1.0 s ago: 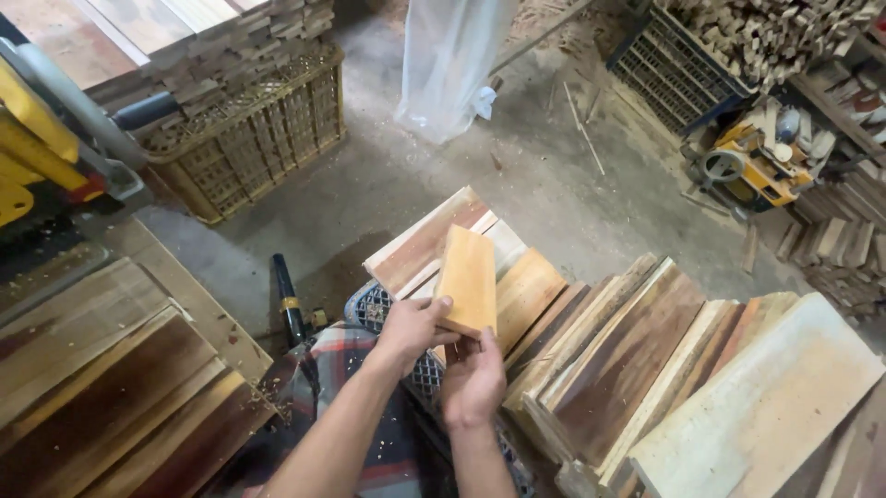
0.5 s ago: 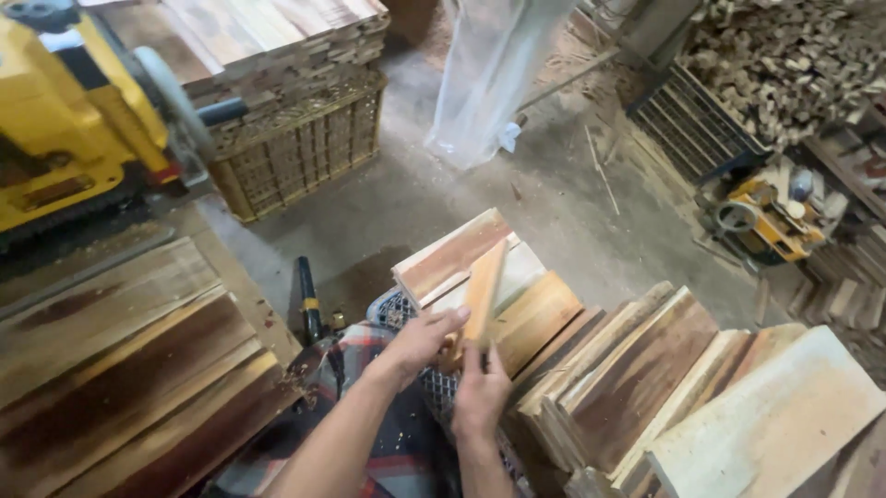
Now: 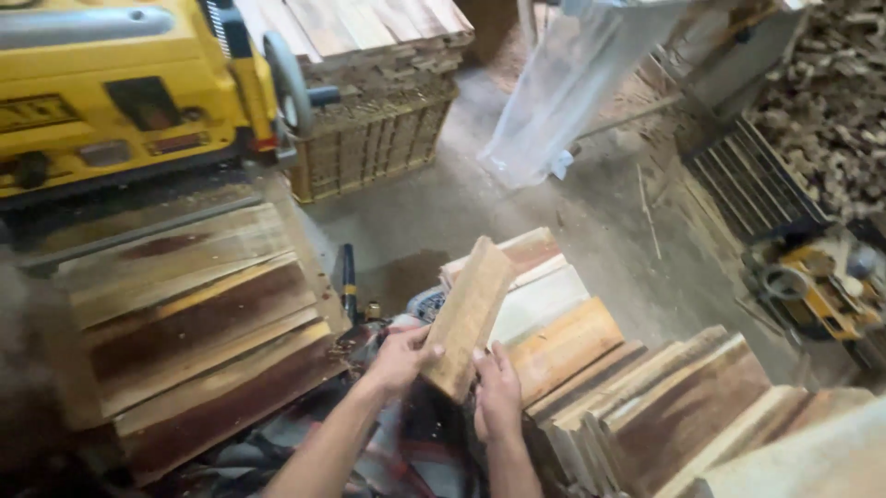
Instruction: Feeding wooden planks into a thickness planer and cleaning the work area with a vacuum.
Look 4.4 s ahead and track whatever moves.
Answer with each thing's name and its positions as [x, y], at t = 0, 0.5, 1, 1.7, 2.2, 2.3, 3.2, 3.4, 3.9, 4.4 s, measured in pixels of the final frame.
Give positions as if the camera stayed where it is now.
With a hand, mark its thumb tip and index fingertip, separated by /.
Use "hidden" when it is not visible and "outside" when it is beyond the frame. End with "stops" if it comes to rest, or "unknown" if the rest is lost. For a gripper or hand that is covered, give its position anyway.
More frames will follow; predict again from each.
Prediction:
orange-tan wooden plank: [468, 318] [305, 370] [250, 362] [203, 381] stops
orange-tan wooden plank: [561, 349] [561, 349] [561, 349] [561, 349] [553, 342] [558, 344] [484, 310] [468, 300] [282, 270] [242, 293]
left hand: [443, 349]/[447, 325] [179, 470]/[232, 421] [185, 434]/[110, 403] [353, 375]/[329, 321] [508, 369]/[501, 348] [514, 370]/[509, 354] [470, 335]/[466, 333] [452, 331]/[446, 324] [257, 370]/[255, 344] [237, 394]/[196, 361]
right hand: [478, 352]/[494, 340] [371, 362]/[379, 330] [303, 374]/[303, 329] [368, 353]/[378, 307] [515, 369]/[537, 367] [520, 366]/[540, 364] [502, 358]/[504, 349] [484, 346]/[487, 329] [297, 358]/[304, 319] [258, 381]/[241, 351]

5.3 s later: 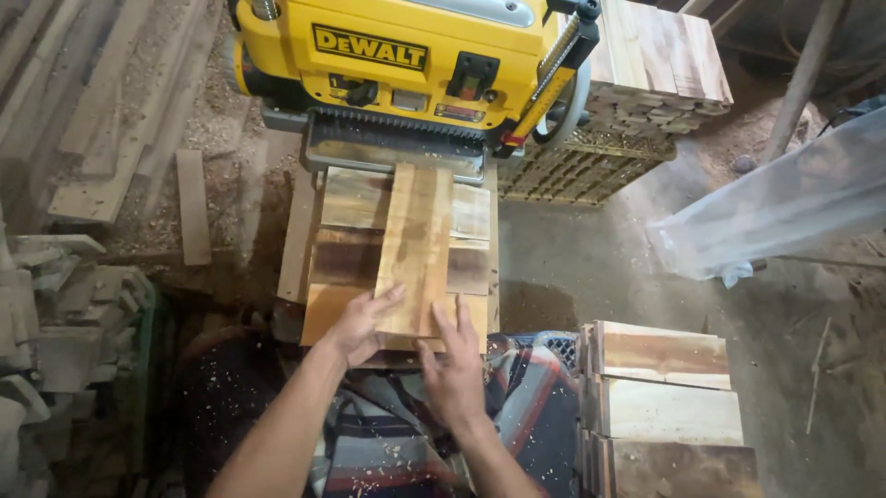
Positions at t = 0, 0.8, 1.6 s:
orange-tan wooden plank: [417, 249] [430, 231] [429, 150]
left hand: [409, 287]/[422, 290] [437, 332]/[405, 265] [425, 205]/[410, 168]
right hand: [419, 343]/[431, 300] [450, 326]/[447, 300] [441, 205]/[444, 185]

